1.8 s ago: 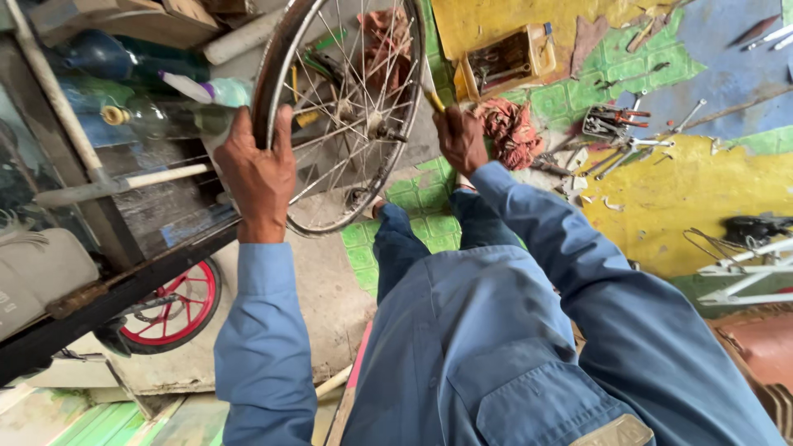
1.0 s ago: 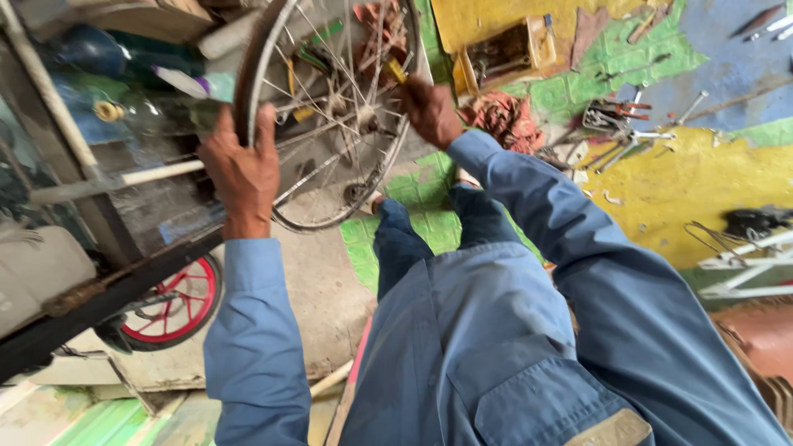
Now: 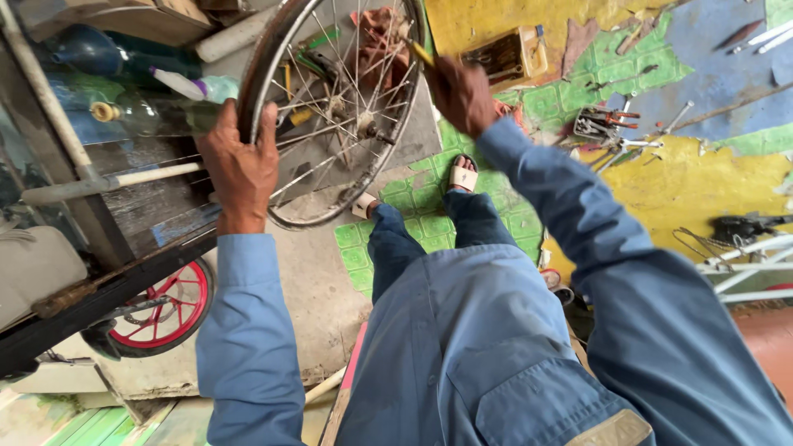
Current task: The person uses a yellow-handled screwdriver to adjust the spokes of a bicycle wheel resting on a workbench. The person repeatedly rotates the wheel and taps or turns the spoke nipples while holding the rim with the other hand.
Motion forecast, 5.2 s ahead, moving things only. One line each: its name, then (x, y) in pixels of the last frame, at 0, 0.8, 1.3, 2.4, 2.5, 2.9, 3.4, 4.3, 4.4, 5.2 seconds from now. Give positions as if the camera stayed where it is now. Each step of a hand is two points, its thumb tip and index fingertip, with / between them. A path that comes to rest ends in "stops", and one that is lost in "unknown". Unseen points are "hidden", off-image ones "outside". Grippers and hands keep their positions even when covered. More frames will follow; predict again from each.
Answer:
spoked bicycle wheel: (335, 99) (349, 103) (356, 103) (338, 101) (333, 101) (336, 99) (331, 99) (345, 107) (343, 107) (335, 107)
yellow-handled tool: (420, 53) (426, 24) (420, 68) (405, 74) (391, 93) (395, 92) (387, 105) (396, 109) (402, 89) (400, 96)
left hand: (275, 101)/(258, 115) (299, 103)/(278, 124) (310, 112)/(293, 124) (279, 98)/(263, 115) (270, 95)/(252, 113) (272, 98)/(255, 116) (266, 95)/(249, 115) (290, 107)/(274, 127) (287, 107)/(269, 127) (276, 102)/(266, 119)
right hand: (426, 64)/(432, 74) (439, 53)/(446, 61) (443, 54)/(444, 50) (416, 87)/(417, 91) (400, 96)/(402, 106) (404, 110)/(398, 111) (390, 120)/(389, 126) (404, 108)/(415, 117) (423, 95)/(427, 109) (415, 102)/(415, 97)

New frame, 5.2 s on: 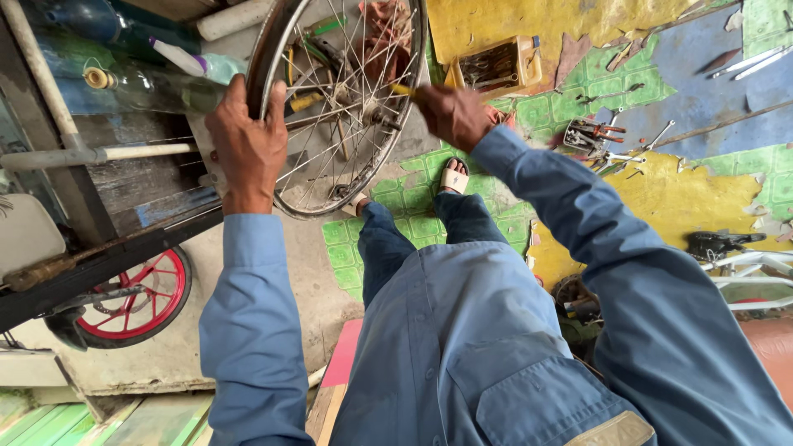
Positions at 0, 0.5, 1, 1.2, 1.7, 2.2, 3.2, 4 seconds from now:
spoked bicycle wheel: (341, 92) (343, 96) (359, 103) (360, 106) (361, 100) (361, 91) (358, 90) (378, 89)
yellow-handled tool: (403, 90) (417, 95) (408, 118) (423, 106) (407, 99) (401, 62) (410, 86) (414, 101)
left hand: (282, 82)/(270, 99) (282, 91)/(267, 108) (313, 115)/(299, 125) (316, 117)/(300, 125) (318, 101)/(299, 110) (309, 88)/(290, 101) (309, 76)/(292, 90) (346, 88)/(329, 76)
right hand: (417, 97)/(416, 93) (419, 109)/(429, 118) (414, 120)/(409, 131) (429, 121)/(428, 133) (422, 98)/(417, 91) (422, 52)/(412, 47) (425, 99)/(423, 95) (433, 100)/(427, 97)

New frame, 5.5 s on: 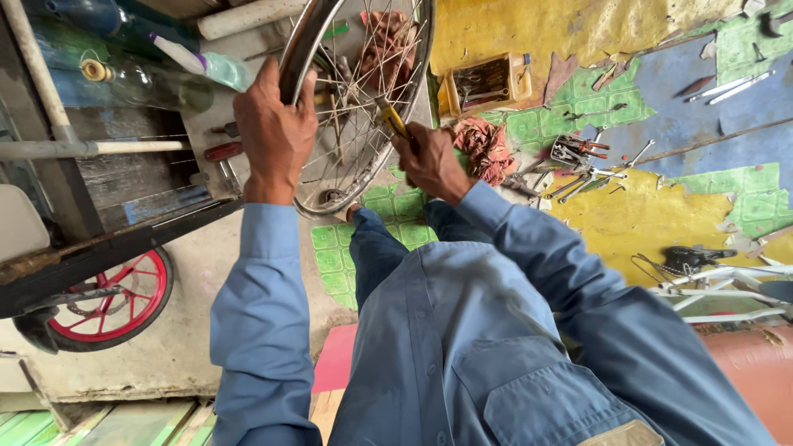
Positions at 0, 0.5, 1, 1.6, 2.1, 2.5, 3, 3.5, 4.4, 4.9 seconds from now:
yellow-handled tool: (394, 120) (370, 127) (366, 131) (362, 131) (377, 102) (384, 84) (386, 69) (383, 78) (396, 134) (381, 151)
left hand: (313, 68)/(301, 79) (311, 76)/(298, 92) (319, 81)/(284, 82) (318, 76)/(293, 86) (319, 67)/(290, 73) (334, 58)/(309, 59) (343, 65)/(310, 69) (340, 71)/(315, 65) (340, 70)/(315, 71) (312, 55)/(295, 71)
right hand: (396, 138)/(400, 151) (365, 146)/(366, 160) (357, 154)/(358, 170) (357, 153)/(352, 157) (391, 115)/(389, 111) (396, 87)/(399, 77) (401, 74)/(395, 67) (405, 89)/(409, 79) (399, 153)/(403, 162) (389, 170)/(388, 175)

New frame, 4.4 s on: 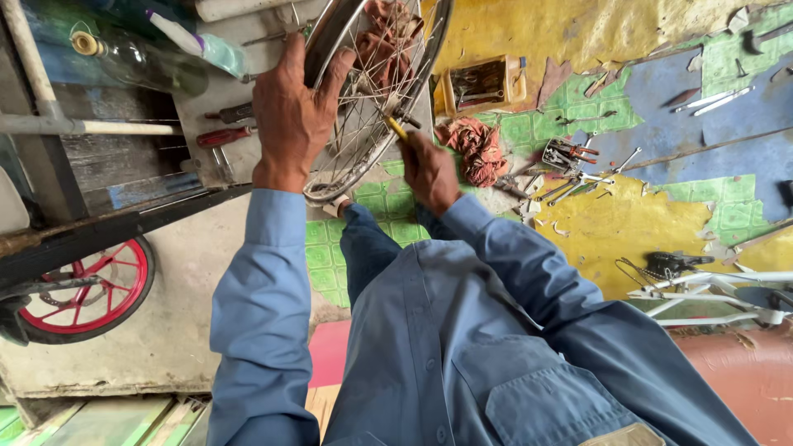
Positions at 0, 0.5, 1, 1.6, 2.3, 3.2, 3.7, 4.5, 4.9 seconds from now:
spoked bicycle wheel: (369, 87) (350, 83) (350, 83) (345, 86) (349, 78) (342, 79) stops
yellow-handled tool: (396, 128) (381, 144) (368, 169) (350, 170) (396, 131) (393, 131) (391, 155) (396, 122) (394, 129)
left hand: (346, 56)/(320, 57) (318, 40)/(298, 56) (316, 43)/(296, 58) (311, 38)/(285, 55) (310, 29)/(282, 34) (302, 27)/(278, 42) (295, 34)/(274, 44) (283, 35)/(265, 44) (278, 32)/(255, 34)
right hand: (399, 146)/(402, 156) (387, 164)/(386, 168) (377, 204)/(375, 186) (357, 187)/(360, 214) (398, 152)/(402, 158) (400, 153)/(404, 157) (398, 164)/(398, 160) (406, 135)/(410, 137) (402, 143)/(405, 143)

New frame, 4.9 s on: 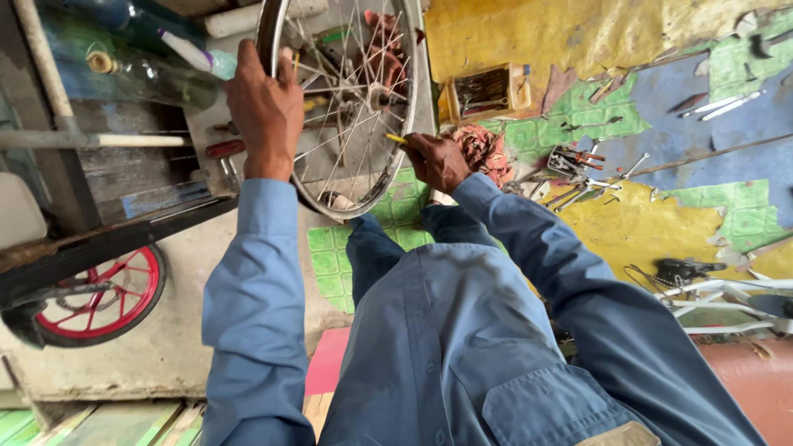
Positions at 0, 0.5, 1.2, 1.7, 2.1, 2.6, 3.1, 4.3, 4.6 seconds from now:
spoked bicycle wheel: (341, 89) (341, 91) (359, 94) (361, 92) (367, 94) (365, 93) (367, 88) stops
yellow-handled tool: (396, 139) (395, 138) (401, 134) (405, 138) (405, 136) (401, 143) (408, 142) (399, 155) (402, 157)
left hand: (283, 48)/(261, 50) (284, 52)/(265, 55) (322, 57)/(300, 52) (325, 50)/(299, 39) (339, 53)/(301, 31) (335, 54)/(308, 40) (333, 48)/(311, 40) (319, 41)/(299, 29) (317, 42)/(300, 42)
right hand: (405, 152)/(408, 152) (405, 150)/(407, 149) (419, 141)/(427, 142) (423, 149)/(429, 147) (419, 148)/(422, 142) (420, 149)/(420, 146) (414, 151)/(421, 157) (410, 150)/(411, 149) (410, 151)/(404, 149)

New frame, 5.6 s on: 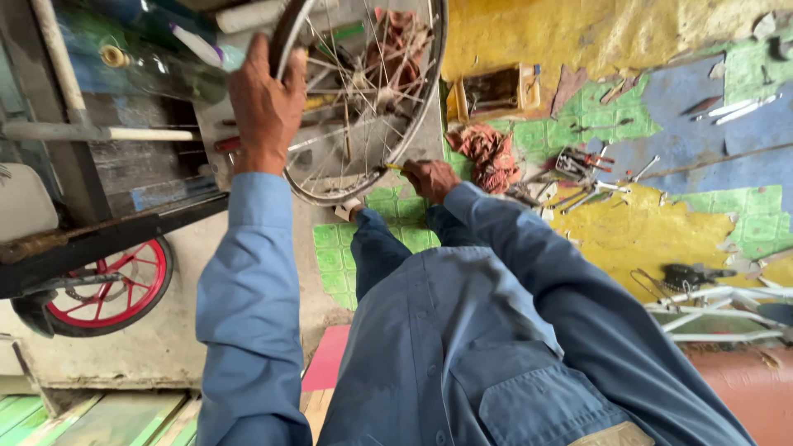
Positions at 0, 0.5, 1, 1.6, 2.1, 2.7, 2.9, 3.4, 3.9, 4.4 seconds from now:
spoked bicycle wheel: (357, 84) (341, 103) (292, 118) (268, 119) (362, 73) (394, 50) (389, 49) (380, 59) (359, 55) (360, 50)
yellow-handled tool: (393, 166) (449, 137) (366, 121) stops
reddish-brown rag: (396, 50) (396, 50) (396, 50) (399, 27) (395, 117) (409, 126) (406, 124) (398, 118) (400, 105) (390, 154)
left hand: (297, 49)/(284, 60) (285, 96)/(285, 105) (247, 144)/(243, 147) (238, 147)/(237, 153) (345, 78)/(332, 77) (388, 71)/(366, 62) (388, 64)/(361, 52) (364, 51)/(332, 28) (327, 45)/(307, 33) (319, 41)/(303, 42)
right hand: (397, 172)/(396, 166) (452, 140)/(455, 146) (405, 94)/(413, 71) (412, 18)/(413, 13) (404, 103)/(412, 79) (395, 106)/(406, 112) (387, 99)/(400, 101) (394, 92)/(394, 70) (392, 94)/(402, 90) (395, 161)/(394, 156)

